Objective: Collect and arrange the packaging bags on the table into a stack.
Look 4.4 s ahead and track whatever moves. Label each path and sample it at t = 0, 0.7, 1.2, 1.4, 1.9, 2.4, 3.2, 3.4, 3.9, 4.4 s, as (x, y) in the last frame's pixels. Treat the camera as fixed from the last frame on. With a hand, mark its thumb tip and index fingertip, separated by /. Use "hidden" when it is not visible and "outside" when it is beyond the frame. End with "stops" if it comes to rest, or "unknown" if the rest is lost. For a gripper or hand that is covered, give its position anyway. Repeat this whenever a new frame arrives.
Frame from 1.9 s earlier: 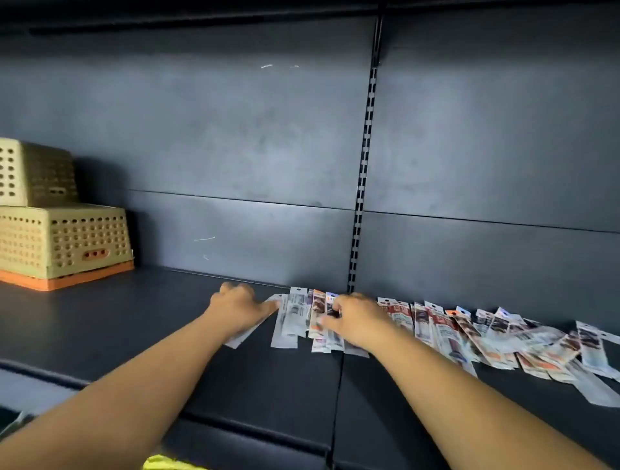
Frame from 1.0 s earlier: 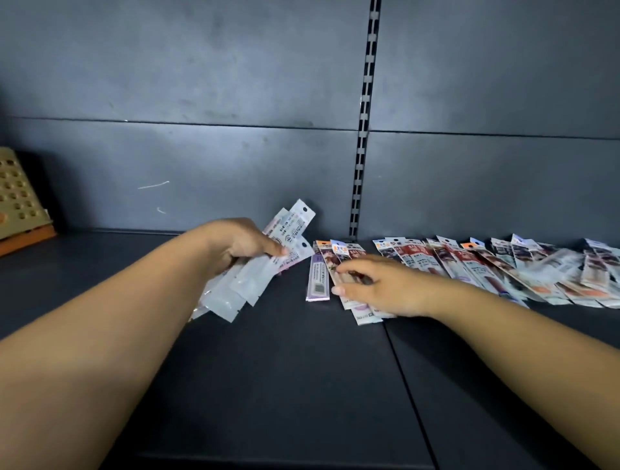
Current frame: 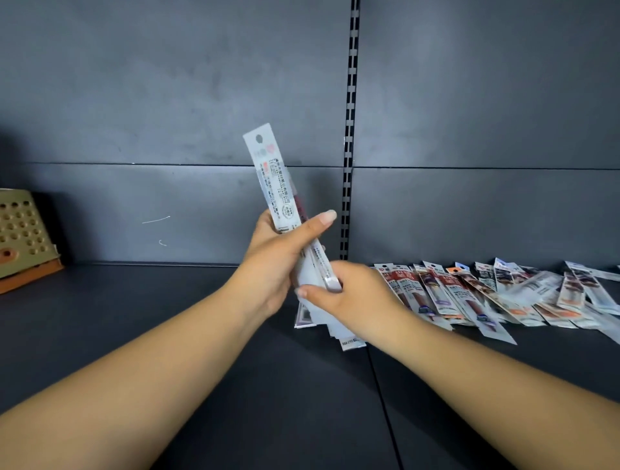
stack of pen refill packets: (295, 228) (301, 241) (284, 250) (264, 237) (257, 247) (276, 228) (272, 216) (252, 206) (250, 240) (276, 238)
purple-topped refill packet: (302, 306) (302, 306) (302, 306) (302, 306) (302, 306) (302, 306) (302, 306) (302, 306) (318, 288) (289, 245)
left hand: (333, 215)/(309, 205) (315, 210)/(328, 211) (312, 262)/(317, 255) (292, 236)/(297, 238) (283, 244)/(294, 241) (309, 220)/(327, 229) (306, 199)/(299, 215) (283, 194)/(281, 204) (284, 230)/(263, 244) (314, 234)/(308, 244)
right hand: (291, 283)/(303, 286) (291, 289)/(288, 298) (318, 306)/(339, 307) (323, 307)/(348, 314) (354, 256)/(352, 260) (319, 248)/(311, 253) (303, 263)/(303, 269) (303, 273)/(311, 277) (313, 293)/(327, 298) (284, 281)/(297, 281)

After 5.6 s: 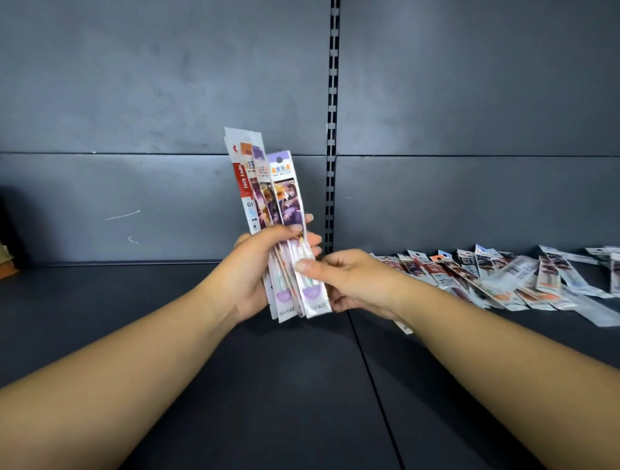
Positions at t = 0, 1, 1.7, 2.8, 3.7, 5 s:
stack of pen refill packets: (277, 228) (261, 223) (269, 232) (279, 228) (324, 246) (373, 228)
purple-topped refill packet: (297, 233) (275, 232) hidden hidden hidden hidden
blue-topped refill packet: hidden (297, 220) (284, 245) hidden hidden hidden
left hand: (304, 228)/(317, 220) (295, 195)/(309, 201) (307, 229)/(297, 237) (320, 235)/(314, 225) (354, 243)/(353, 242) (416, 216)/(407, 210)
right hand: (288, 266)/(295, 285) (299, 234)/(312, 260) (348, 299)/(385, 299) (386, 275)/(409, 277) (365, 288)/(379, 282) (376, 235)/(364, 233)

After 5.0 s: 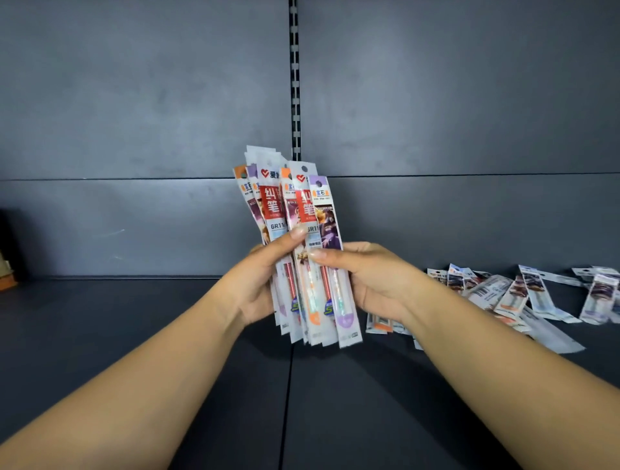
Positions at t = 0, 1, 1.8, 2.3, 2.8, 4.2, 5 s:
stack of pen refill packets: (298, 250) (294, 255) (290, 257) (282, 259) (286, 255) (283, 239) (258, 242)
bunch of mixed refill packets: hidden (410, 299) (399, 311) (375, 296) (362, 261) (320, 251) (329, 251)
left hand: (321, 240)/(333, 233) (322, 262)/(320, 247) (321, 262)/(322, 259) (314, 261)/(308, 262) (316, 247)/(322, 245) (318, 228)/(316, 220) (280, 221)/(286, 219)
right hand: (305, 256)/(297, 254) (284, 327)/(284, 311) (356, 303)/(373, 300) (371, 308)/(383, 302) (337, 270)/(345, 267) (295, 254)/(291, 266) (326, 245)/(316, 244)

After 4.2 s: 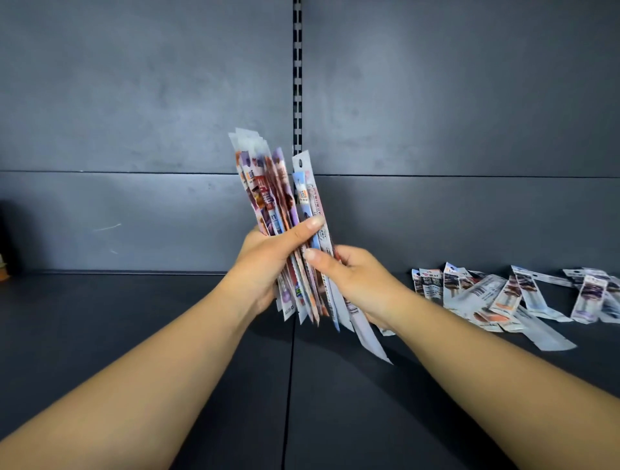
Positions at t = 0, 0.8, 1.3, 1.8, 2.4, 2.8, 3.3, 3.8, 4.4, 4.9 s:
stack of pen refill packets: (286, 235) (259, 238) (256, 239) (271, 239) (305, 252) (263, 239) (267, 241) (290, 257) (293, 256) (329, 290)
bunch of mixed refill packets: (325, 247) (331, 248) (323, 269) (310, 269) hidden hidden hidden hidden hidden hidden
purple-topped refill packet: hidden hidden hidden hidden (370, 305) (349, 230) (296, 251) (303, 262) (313, 276) (326, 329)
orange-topped refill packet: hidden hidden hidden (411, 316) (411, 316) (411, 316) (403, 317) (399, 318) (356, 232) (347, 272)
left hand: (322, 225)/(319, 217) (282, 217)/(288, 215) (288, 212)/(288, 217) (311, 219)/(311, 220) (337, 257)/(324, 243) (288, 211)/(284, 227) (297, 223)/(295, 230) (331, 250)/(315, 246) (322, 246)/(322, 238) (356, 304)/(374, 296)
right hand: (298, 249)/(293, 262) (327, 241)/(317, 240) (309, 247)/(299, 249) (318, 236)/(279, 252) (361, 308)/(384, 319) (344, 231)/(346, 237) (311, 238)/(303, 244) (376, 307)/(391, 305) (345, 215)/(351, 224) (322, 278)/(297, 251)

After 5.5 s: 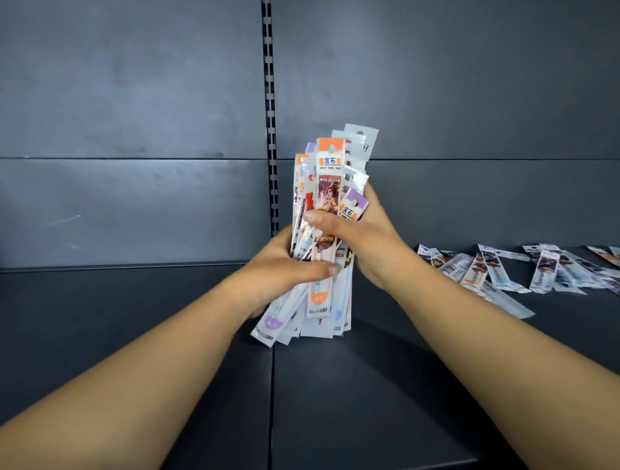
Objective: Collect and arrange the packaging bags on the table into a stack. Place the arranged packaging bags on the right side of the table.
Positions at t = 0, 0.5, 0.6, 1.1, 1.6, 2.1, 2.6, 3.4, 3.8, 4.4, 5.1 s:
stack of pen refill packets: (322, 237) (325, 248) (325, 218) (351, 240) (615, 280) outside outside outside outside outside outside
orange-topped refill packet: (325, 228) (330, 249) (332, 222) (351, 245) outside outside hidden hidden hidden hidden hidden
left hand: (343, 268)/(337, 230) (357, 272)/(337, 215) (350, 256)/(327, 201) (370, 287)/(371, 247) outside outside outside outside outside outside (507, 297)/(527, 320)
right hand: (301, 220)/(313, 176) (293, 231)/(298, 206) (304, 214)/(308, 182) (334, 233)/(317, 230) outside outside outside outside outside outside (601, 296)/(566, 291)

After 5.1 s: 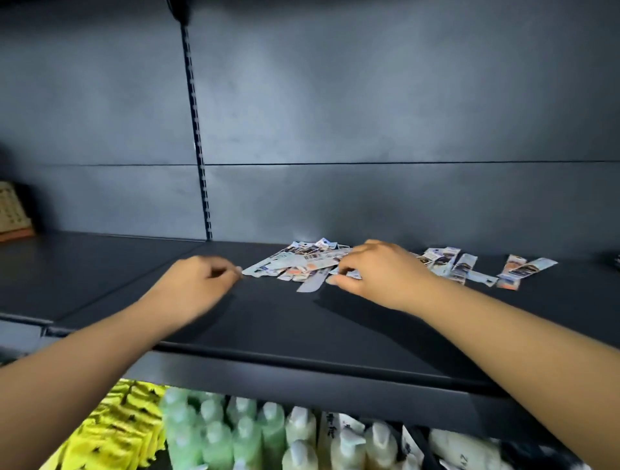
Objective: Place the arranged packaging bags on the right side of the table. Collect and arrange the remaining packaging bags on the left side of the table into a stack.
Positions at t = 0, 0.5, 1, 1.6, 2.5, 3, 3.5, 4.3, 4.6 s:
small stack of pen refill packets: (276, 261) (272, 262) (290, 268) (254, 200) (207, 220) (206, 207) (209, 218) (229, 226) (209, 211)
orange-topped refill packet: hidden hidden hidden (258, 201) (246, 191) (202, 199) (207, 216) (224, 210) (210, 201)
orange-topped refill packet: hidden hidden hidden (279, 266) (279, 266) (281, 268) (284, 269) (229, 232) (210, 215)
clear packet with red refill: hidden (301, 257) (295, 253) (242, 272) (242, 272) (242, 272) (242, 272) (242, 272) (296, 292)
left hand: (239, 262)/(246, 280) (287, 240)/(266, 264) (311, 258)/(301, 265) (268, 189)/(263, 181) (213, 189)/(207, 199) (218, 191)/(219, 192) (229, 212)/(227, 223) (244, 221)/(236, 229) (230, 205)/(221, 214)
right hand: (325, 273)/(335, 274) (309, 269)/(311, 254) (323, 241)/(339, 270) (271, 182)/(268, 189) (264, 217)/(251, 215) (239, 238)/(241, 221) (267, 257)/(285, 271) (225, 247)/(240, 267) (293, 245)/(320, 250)

